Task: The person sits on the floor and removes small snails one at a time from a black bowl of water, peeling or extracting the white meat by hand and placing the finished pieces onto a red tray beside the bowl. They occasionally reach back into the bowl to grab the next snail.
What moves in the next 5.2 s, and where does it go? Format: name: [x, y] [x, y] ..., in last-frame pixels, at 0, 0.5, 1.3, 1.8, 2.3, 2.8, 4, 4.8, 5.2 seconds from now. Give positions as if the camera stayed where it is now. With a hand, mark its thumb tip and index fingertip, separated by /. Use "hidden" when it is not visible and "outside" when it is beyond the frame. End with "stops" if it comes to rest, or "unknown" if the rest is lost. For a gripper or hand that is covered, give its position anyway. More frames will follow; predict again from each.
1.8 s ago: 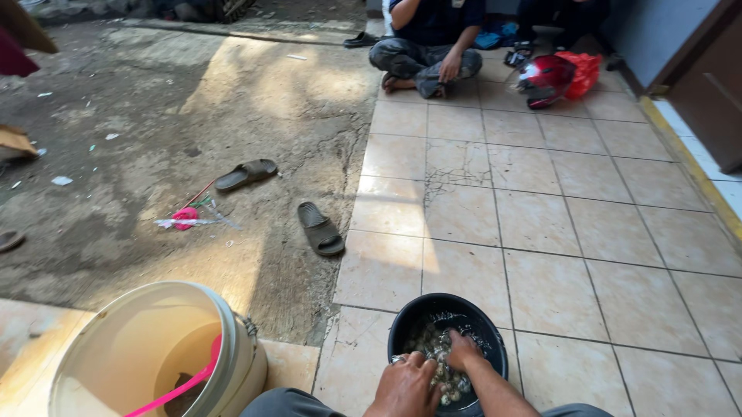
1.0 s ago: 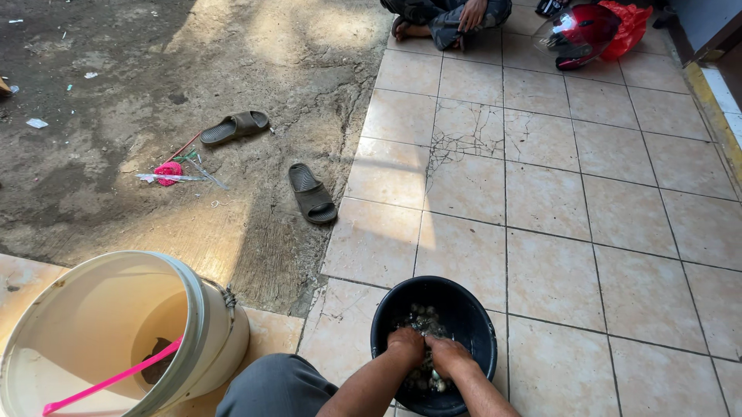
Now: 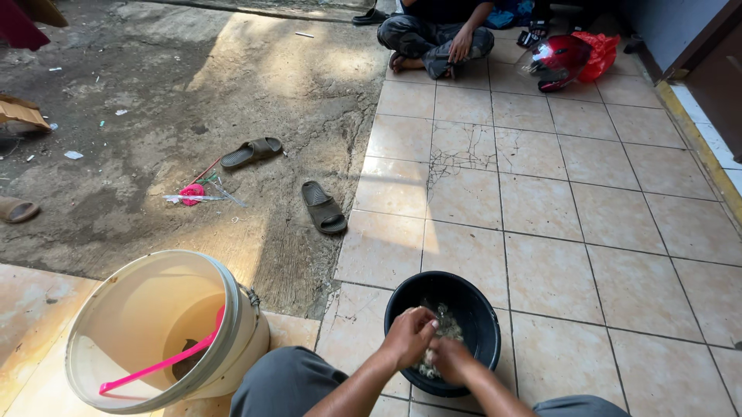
left hand: [436, 322]/[433, 318] [454, 352]/[453, 340] [451, 350]/[448, 338] [443, 359]/[444, 345] [444, 354]/[445, 339] [434, 353]/[434, 342] [427, 315]/[422, 299] [449, 325]/[449, 312] [441, 328]/[439, 318]
right hand: [423, 348]/[415, 338] [398, 360]/[400, 337] [396, 333]/[398, 314] [393, 337]/[395, 318] [389, 345]/[388, 326] [385, 358]/[388, 336] [403, 328]/[401, 320] [454, 329]/[454, 314] [446, 325]/[448, 314]

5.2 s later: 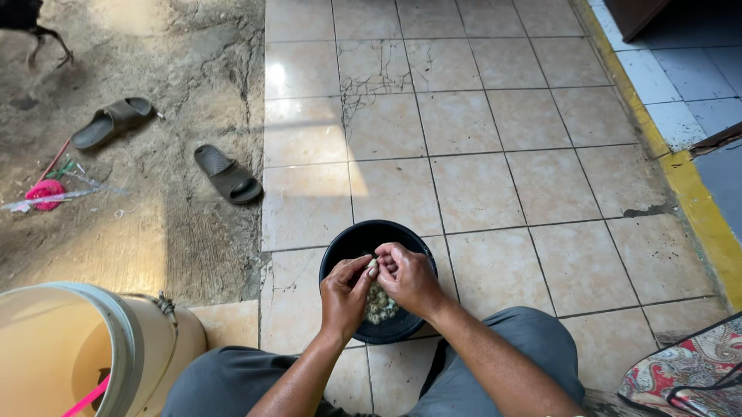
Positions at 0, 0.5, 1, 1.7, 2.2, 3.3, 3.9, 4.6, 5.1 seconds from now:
small whitish quail egg: [372, 266] [364, 263] [375, 271] [370, 271] [371, 277] [366, 267] [369, 266] [293, 287] [286, 288]
left hand: [373, 269]/[370, 259] [361, 266]/[367, 253] [378, 279]/[378, 262] [364, 270]/[374, 262] [374, 279]/[379, 270] [365, 272]/[368, 256] [371, 270]/[373, 256] [294, 296]/[291, 272] [287, 295]/[283, 274]
right hand: [378, 264]/[378, 253] [391, 262]/[385, 256] [382, 270]/[381, 260] [377, 273]/[374, 265] [382, 273]/[372, 263] [382, 259]/[380, 252] [376, 258]/[369, 252] [196, 223]/[198, 208] [116, 160]/[109, 140]

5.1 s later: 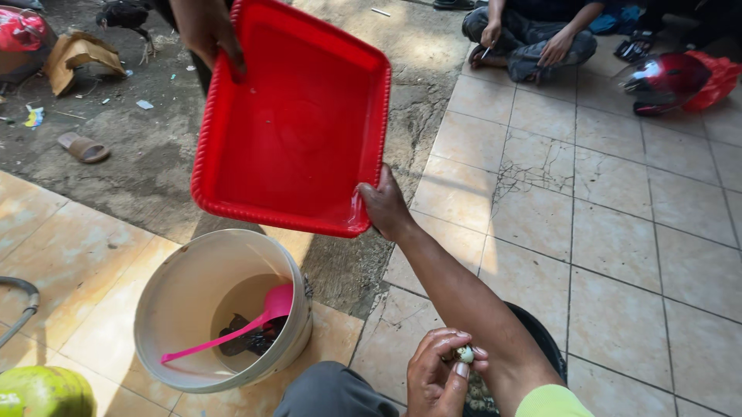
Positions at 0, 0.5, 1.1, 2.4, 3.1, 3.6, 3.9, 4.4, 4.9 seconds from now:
red plastic tray: [294, 119] [386, 206] [132, 233] [406, 276] stops
small whitish quail egg: [465, 354] [513, 395] hidden [499, 365] [533, 362] [528, 366] [524, 363] [544, 368] [524, 355]
left hand: [462, 360]/[469, 340] [508, 404]/[517, 389] outside [499, 369]/[507, 355] [536, 366]/[535, 350] [525, 373]/[523, 356] [528, 375]/[527, 350] [534, 387]/[545, 368] [520, 366]/[522, 347]
right hand: [359, 182]/[359, 165] [455, 234]/[447, 210] [275, 245]/[242, 219] [419, 276]/[450, 263] [542, 364]/[537, 348] [546, 363]/[539, 356] [534, 366]/[526, 354] [545, 368]/[543, 355] [552, 372]/[547, 361]

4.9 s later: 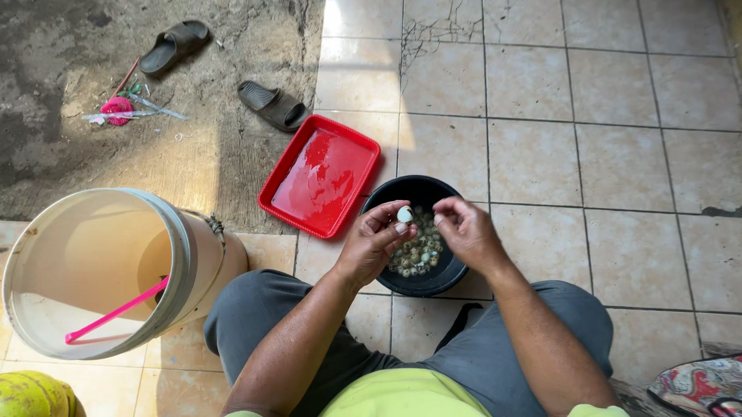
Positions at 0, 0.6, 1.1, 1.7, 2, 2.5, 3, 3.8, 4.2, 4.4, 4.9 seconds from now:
small whitish quail egg: [405, 214] [416, 229] [416, 227] [423, 214] [424, 215] [412, 213] [422, 228] [422, 227] [423, 221] [404, 204] [419, 221]
left hand: [400, 225]/[404, 207] [419, 240]/[419, 225] [412, 237]/[417, 216] [421, 225]/[419, 210] [421, 226]/[420, 211] [405, 218]/[411, 205] [417, 228]/[425, 218] [419, 231]/[422, 223] [418, 223]/[425, 209] [401, 209]/[402, 198] [420, 232]/[417, 213]
right hand: [440, 221]/[435, 212] [424, 224]/[421, 216] [432, 218]/[432, 214] [430, 217]/[424, 206] [433, 208]/[428, 201] [443, 216]/[431, 207] [432, 220]/[428, 214] [428, 219]/[424, 219] [431, 212]/[429, 208] [429, 222]/[424, 218] [427, 217]/[421, 211]

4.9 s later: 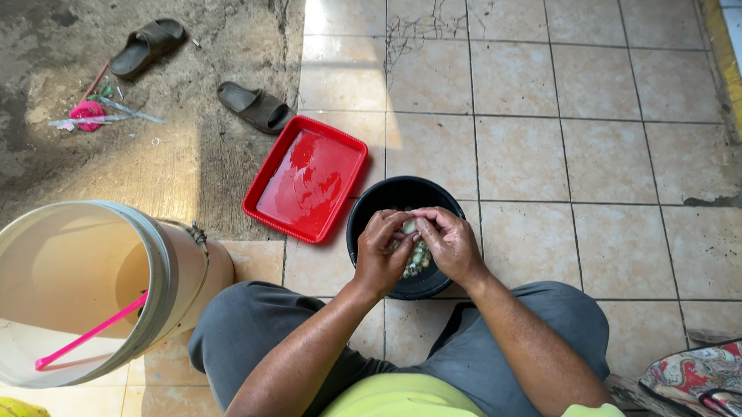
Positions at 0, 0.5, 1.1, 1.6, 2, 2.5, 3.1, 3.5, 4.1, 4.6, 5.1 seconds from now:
left hand: [412, 238]/[408, 218] [412, 233]/[412, 218] [415, 238]/[417, 222] [411, 234]/[418, 218] [397, 219]/[407, 216] [403, 225]/[410, 226] [407, 232]/[404, 218] [401, 239]/[400, 208] [398, 240]/[395, 224] [400, 253]/[401, 242] [400, 251]/[412, 244]
right hand: [419, 222]/[412, 216] [426, 221]/[420, 215] [421, 224]/[416, 220] [426, 219]/[424, 212] [434, 212]/[425, 210] [414, 228]/[409, 222] [428, 216]/[422, 211] [397, 228]/[399, 222] [417, 231]/[400, 219] [410, 238]/[402, 234] [407, 240]/[403, 225]

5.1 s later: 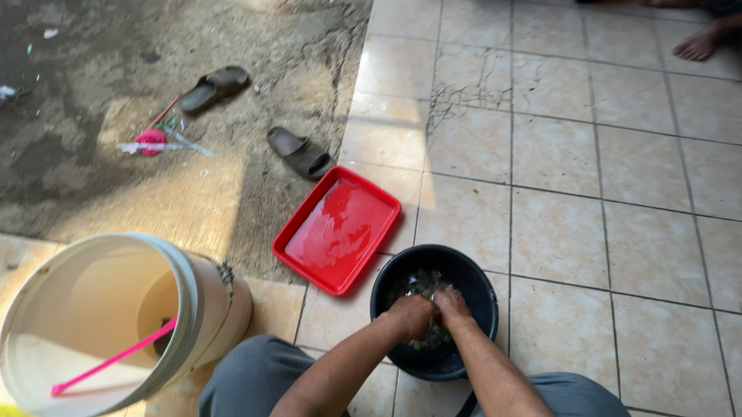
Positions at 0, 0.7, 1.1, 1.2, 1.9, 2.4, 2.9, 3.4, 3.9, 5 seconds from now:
small whitish quail egg: hidden [346, 242] [336, 267] [338, 269] [359, 273] stops
left hand: [425, 324]/[438, 318] [359, 228]/[351, 221] [362, 261]/[365, 260] [367, 268]/[368, 264] [428, 292]/[436, 271] [412, 357]/[426, 341] [414, 347]/[425, 339] [419, 340]/[430, 330] [446, 379]/[451, 364] [445, 331]/[446, 319]
right hand: [434, 312]/[430, 295] [435, 314]/[428, 303] [428, 316]/[424, 308] [422, 316]/[419, 304] [394, 328]/[388, 319] [386, 340]/[382, 324] [385, 323]/[389, 306] [384, 324]/[391, 308] [381, 328]/[383, 315] [461, 322]/[452, 310]

